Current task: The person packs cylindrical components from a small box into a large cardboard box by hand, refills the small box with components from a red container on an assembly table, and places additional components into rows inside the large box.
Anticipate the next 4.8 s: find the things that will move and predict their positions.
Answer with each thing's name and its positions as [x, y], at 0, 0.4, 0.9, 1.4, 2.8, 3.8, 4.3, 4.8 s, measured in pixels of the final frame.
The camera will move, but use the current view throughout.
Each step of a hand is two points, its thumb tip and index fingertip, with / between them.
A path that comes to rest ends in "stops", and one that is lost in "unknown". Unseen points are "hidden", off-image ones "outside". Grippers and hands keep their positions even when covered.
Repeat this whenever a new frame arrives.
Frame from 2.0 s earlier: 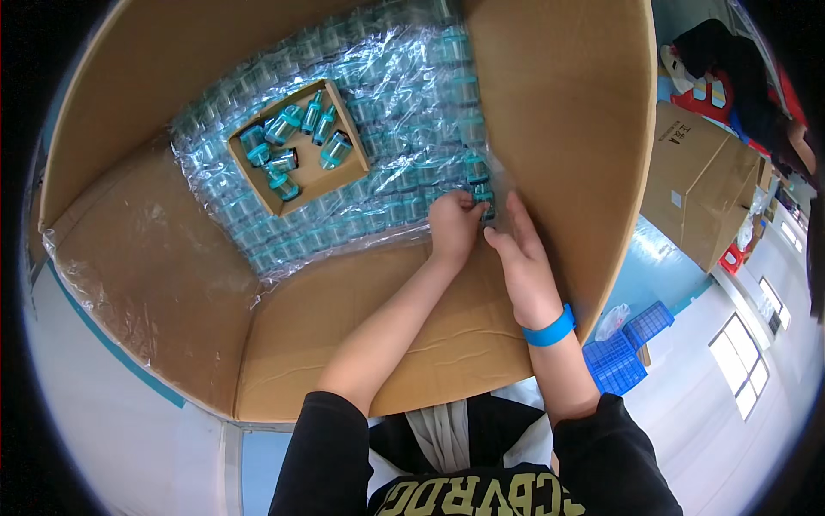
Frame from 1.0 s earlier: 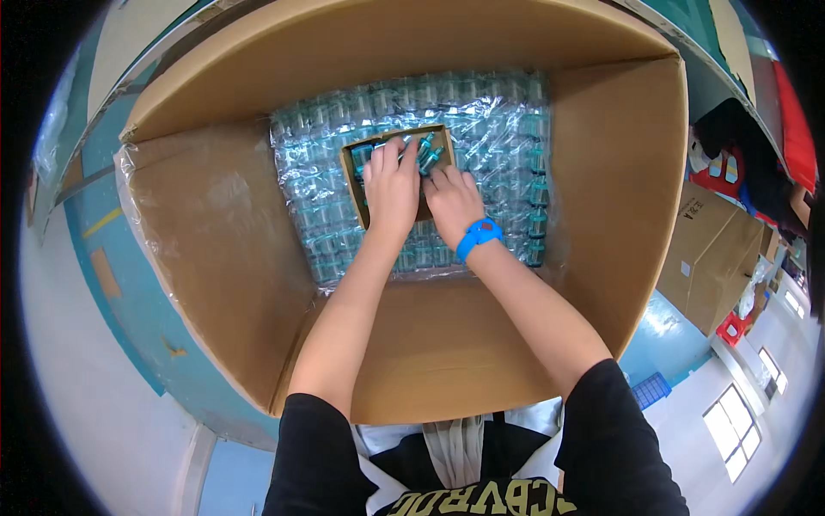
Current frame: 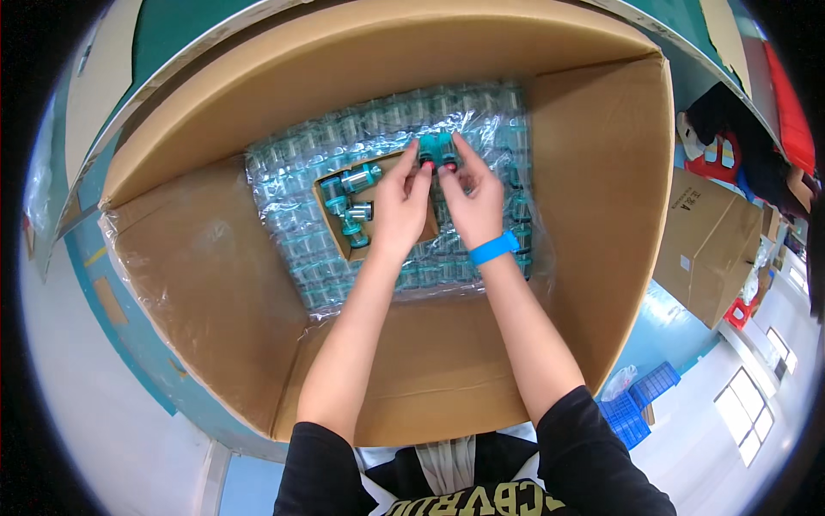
teal cylindrical component: [446, 150] [494, 112] [495, 102] stops
teal cylindrical component: [428, 150] [459, 112] [476, 103] stops
teal cylindrical component: [361, 178] [361, 178] [361, 178] [361, 178] [361, 178] [361, 178] [358, 181] [402, 186]
left hand: [428, 167]/[417, 141] [455, 129]/[445, 102] [471, 121]/[474, 96] [467, 121]/[473, 94] [472, 118]/[474, 94] [462, 138]/[462, 109] [346, 212]/[340, 183] [385, 204]/[369, 188]
right hand: [440, 172]/[454, 137] [493, 126]/[508, 96] [497, 121]/[500, 93] [496, 119]/[494, 91] [490, 128]/[490, 95] [475, 139]/[478, 103] [370, 189]/[359, 169] [393, 194]/[406, 172]

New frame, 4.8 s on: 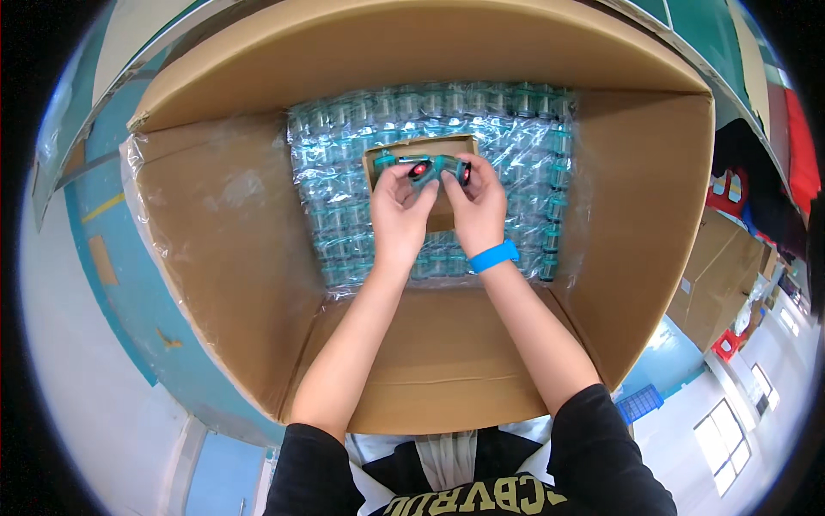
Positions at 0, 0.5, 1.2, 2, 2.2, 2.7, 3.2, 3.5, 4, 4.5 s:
teal cylindrical component: [454, 169] [477, 154] [500, 101] stops
teal cylindrical component: [424, 170] [445, 153] [481, 99] stops
teal cylindrical component: hidden hidden [454, 175] [442, 183] [439, 185] [446, 157] [468, 103] [457, 100] [455, 92] [458, 98]
teal cylindrical component: hidden hidden hidden [424, 166] [424, 163] [419, 163] [429, 107] [436, 102] stops
left hand: [433, 184]/[418, 167] [460, 156]/[443, 139] [478, 115]/[482, 93] [412, 190]/[415, 163] [416, 179]/[417, 153] [428, 176]/[421, 150] [434, 122]/[429, 90] [434, 116]/[437, 88] [425, 112]/[434, 90] [387, 193]/[382, 170]
right hand: [441, 176]/[456, 157] [467, 165]/[485, 137] [502, 116]/[499, 91] [459, 193]/[453, 166] [454, 191]/[447, 163] [443, 177]/[451, 149] [466, 119]/[475, 89] [460, 116]/[458, 92] [462, 109]/[458, 96] [412, 196]/[416, 180]

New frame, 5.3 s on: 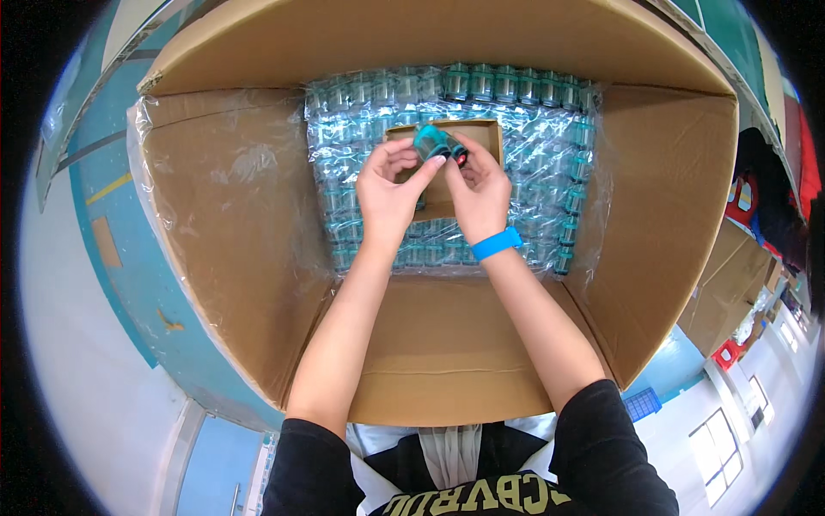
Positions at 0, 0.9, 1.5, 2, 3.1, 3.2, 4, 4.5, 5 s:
teal cylindrical component: [452, 150] [432, 86] [431, 84] [431, 84] [431, 84] [431, 84] hidden hidden hidden
teal cylindrical component: [429, 143] [408, 86] [406, 85] [406, 85] [406, 85] [406, 85] hidden hidden hidden
teal cylindrical component: [415, 193] [415, 193] [412, 197] [405, 168] [369, 87] [369, 87] hidden hidden hidden
left hand: [437, 159]/[415, 142] [411, 101]/[404, 74] [374, 156]/[362, 141] [395, 186]/[384, 172] [412, 199]/[399, 175] [403, 204]/[392, 180] [784, 186]/[765, 138] [625, 256]/[613, 240] unknown
right hand: [446, 160]/[454, 136] [438, 101]/[432, 73] [418, 204]/[413, 182] [420, 186]/[421, 156] [446, 139]/[440, 102] [454, 160]/[444, 117] [621, 437]/[626, 434] unknown

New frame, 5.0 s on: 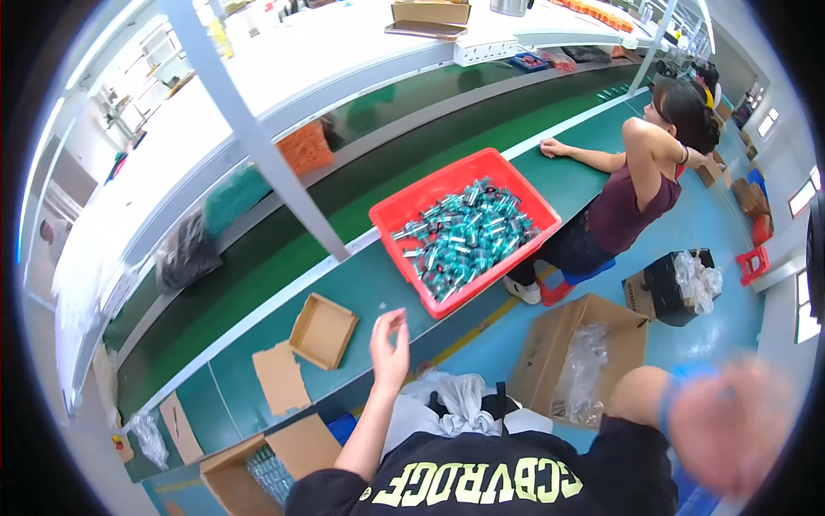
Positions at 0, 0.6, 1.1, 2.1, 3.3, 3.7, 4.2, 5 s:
handful of teal components: hidden [476, 269] [464, 280] [332, 328] stops
teal cylindrical component: hidden hidden hidden hidden [275, 290] [271, 294] [305, 324] hidden
left hand: [408, 326]/[406, 312] [443, 269]/[421, 272] [441, 263]/[438, 268] [311, 332]/[314, 325] [281, 306]/[270, 291] [271, 303]/[264, 299] [323, 330]/[310, 320] [429, 237]/[407, 236]

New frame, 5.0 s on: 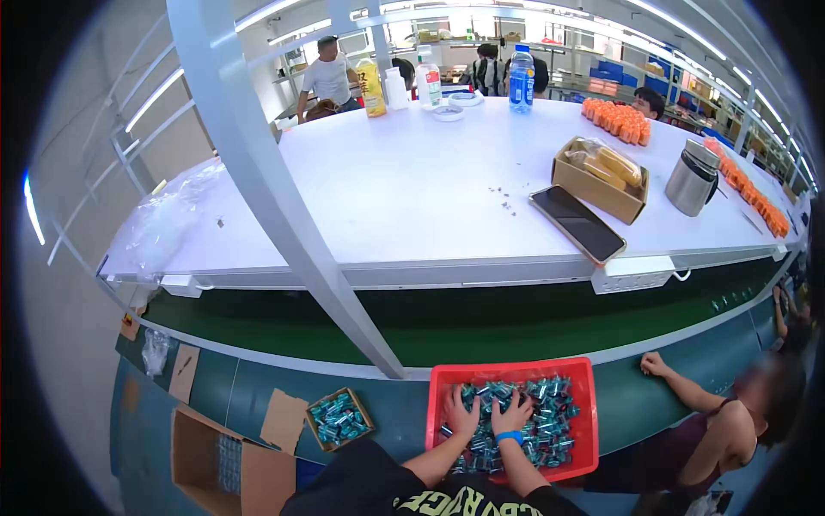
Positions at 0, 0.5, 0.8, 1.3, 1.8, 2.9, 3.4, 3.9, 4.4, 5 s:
small cardboard tray: [339, 419] [339, 419] [339, 419] [339, 419] [339, 419] [357, 427] [366, 437] [369, 439] [332, 483] [226, 483]
handful of teal components: [489, 400] [486, 403] [469, 411] [344, 413] [344, 413] hidden hidden hidden hidden hidden
left hand: [478, 398]/[460, 386] [480, 404]/[477, 397] [466, 411]/[467, 397] [345, 417]/[341, 407] [339, 417]/[337, 411] [331, 397]/[346, 403] [317, 421]/[325, 418] [338, 423]/[347, 416] [305, 480]/[306, 466] [212, 489]/[211, 475]
right hand: [495, 402]/[516, 391] [484, 411]/[490, 406] [472, 417]/[478, 407] [348, 419]/[348, 408] [345, 417]/[348, 399] [361, 448]/[370, 444] [398, 456]/[398, 458] [385, 452]/[403, 449] [357, 493]/[362, 480] [241, 493]/[250, 481]

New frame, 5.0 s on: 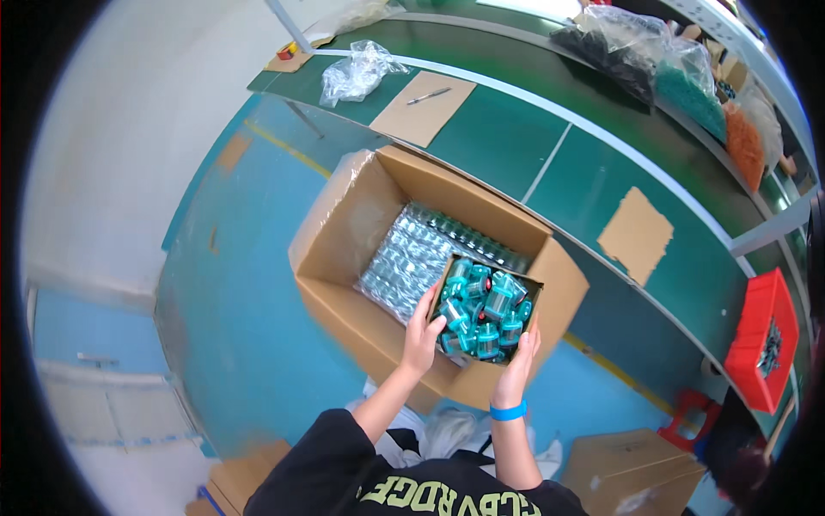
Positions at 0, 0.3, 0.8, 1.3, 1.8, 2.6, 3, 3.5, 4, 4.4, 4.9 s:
small cardboard tray: [485, 311] [424, 286] [434, 287] [431, 280] stops
teal cylindrical component: hidden hidden hidden [427, 265] [413, 250] [414, 215] [418, 213] stops
teal cylindrical component: hidden hidden hidden [442, 276] [431, 258] [421, 213] [427, 216] stops
left hand: [444, 319]/[436, 286] [404, 289]/[402, 266] [416, 283]/[416, 269] [422, 272]/[428, 256] [419, 264]/[420, 250] [416, 226]/[419, 211] [417, 223]/[423, 210] [419, 233]/[428, 217] [415, 247]/[422, 236] [446, 254]/[453, 236] [410, 265]/[416, 258]
right hand: [526, 335]/[535, 314] [446, 304]/[466, 295] [445, 298]/[462, 298] [436, 283]/[453, 277] [430, 269]/[440, 262] [421, 226]/[430, 215] [428, 230]/[432, 217] [428, 240]/[434, 225] [457, 273]/[459, 266] [458, 257]/[467, 241] [432, 272]/[441, 270]

